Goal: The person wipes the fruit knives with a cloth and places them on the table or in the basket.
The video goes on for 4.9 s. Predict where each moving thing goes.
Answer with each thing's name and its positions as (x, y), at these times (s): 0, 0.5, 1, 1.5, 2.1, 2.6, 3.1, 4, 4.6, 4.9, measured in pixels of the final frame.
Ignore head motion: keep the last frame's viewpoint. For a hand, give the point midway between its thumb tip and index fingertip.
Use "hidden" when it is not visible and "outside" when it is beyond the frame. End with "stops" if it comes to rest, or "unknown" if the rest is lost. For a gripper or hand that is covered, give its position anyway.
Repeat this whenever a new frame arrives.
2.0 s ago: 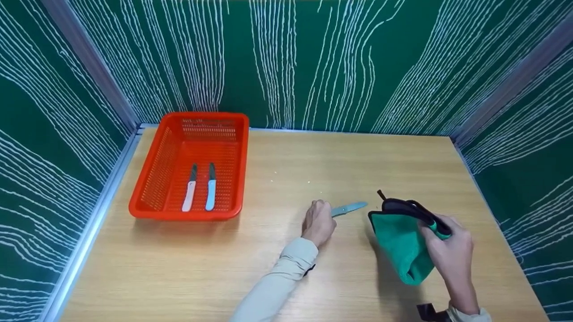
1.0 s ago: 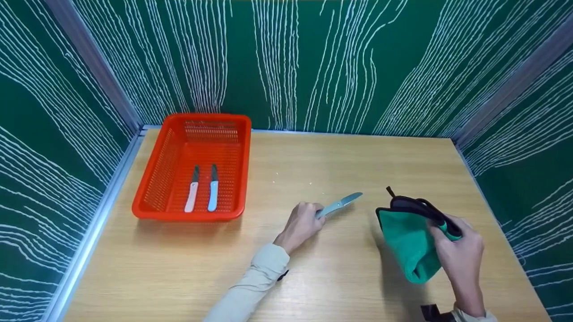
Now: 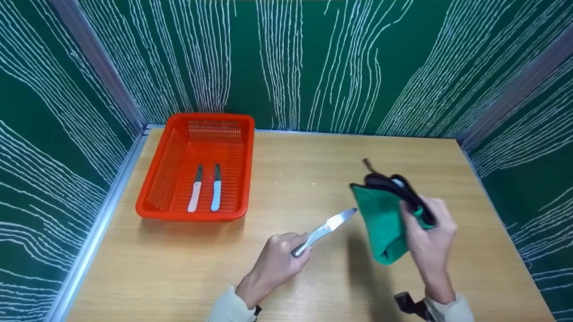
green cloth with black trim: (388, 215) (354, 220) (355, 217) (382, 227) (365, 226) (360, 218) (363, 224) (378, 217) (352, 213) (353, 212)
left hand: (322, 240) (320, 241) (315, 243) (306, 242) (315, 244) (316, 242) (309, 238) stops
right hand: (417, 198) (353, 227) (357, 228) (402, 209) (384, 209) (354, 228) (377, 215) (401, 196) (347, 225) (350, 223)

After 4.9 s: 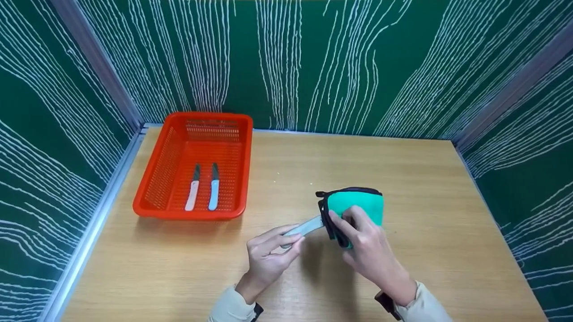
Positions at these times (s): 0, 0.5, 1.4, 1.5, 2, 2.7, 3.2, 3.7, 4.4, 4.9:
green cloth with black trim: (351, 211) (363, 222) (367, 211) (359, 213) (349, 207) (362, 221) (369, 224) (369, 226) (379, 218) (340, 211)
left hand: (312, 234) (306, 232) (310, 235) (311, 234) (310, 231) (302, 229) (299, 227) (297, 224) (297, 220) (302, 218)
right hand: (348, 222) (381, 203) (386, 190) (378, 193) (344, 220) (379, 203) (385, 202) (385, 203) (400, 196) (348, 214)

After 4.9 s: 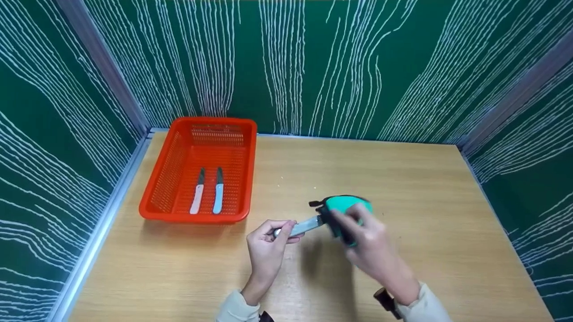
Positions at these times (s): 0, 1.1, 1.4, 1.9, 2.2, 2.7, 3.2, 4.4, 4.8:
green cloth with black trim: (343, 215) (375, 224) (379, 220) (361, 217) (343, 218) (343, 208) (345, 214) (367, 212) (336, 215)
right hand: (351, 218) (391, 206) (400, 198) (383, 195) (354, 208) (340, 223) (363, 213) (391, 195) (344, 220)

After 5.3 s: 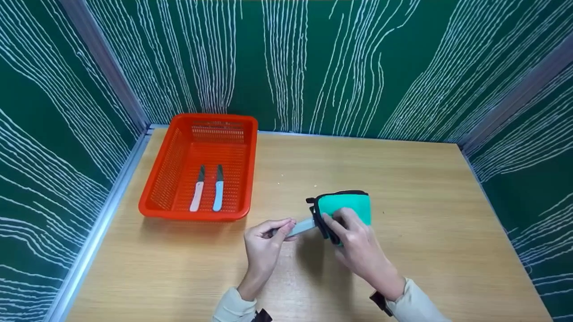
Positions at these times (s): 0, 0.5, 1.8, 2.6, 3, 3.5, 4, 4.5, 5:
fruit knife with pale green handle: (307, 224) (304, 223) (308, 223) (289, 206) (269, 190) (228, 182) (212, 179) stops
green cloth with black trim: (342, 211) (368, 225) (343, 207) (363, 230) (363, 231) (371, 231) stops
left hand: (304, 221) (298, 218) (309, 217) (282, 207) (269, 203) (234, 192) (223, 183) stops
right hand: (341, 221) (384, 207) (341, 218) (380, 212) (382, 213) (390, 212) stops

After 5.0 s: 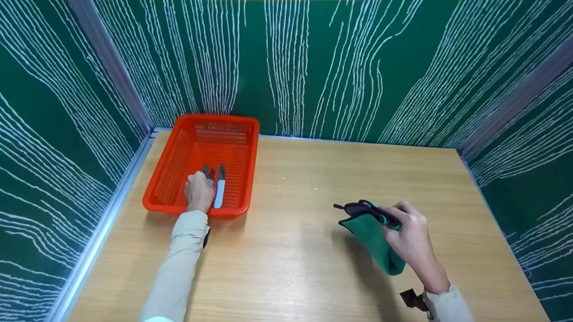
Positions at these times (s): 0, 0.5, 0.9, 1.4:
green cloth with black trim: (373, 233) (385, 229) (405, 220) (378, 243)
left hand: (221, 183) (228, 191) (237, 178) (268, 182)
right hand: (393, 212) (409, 208) (426, 203) (377, 255)

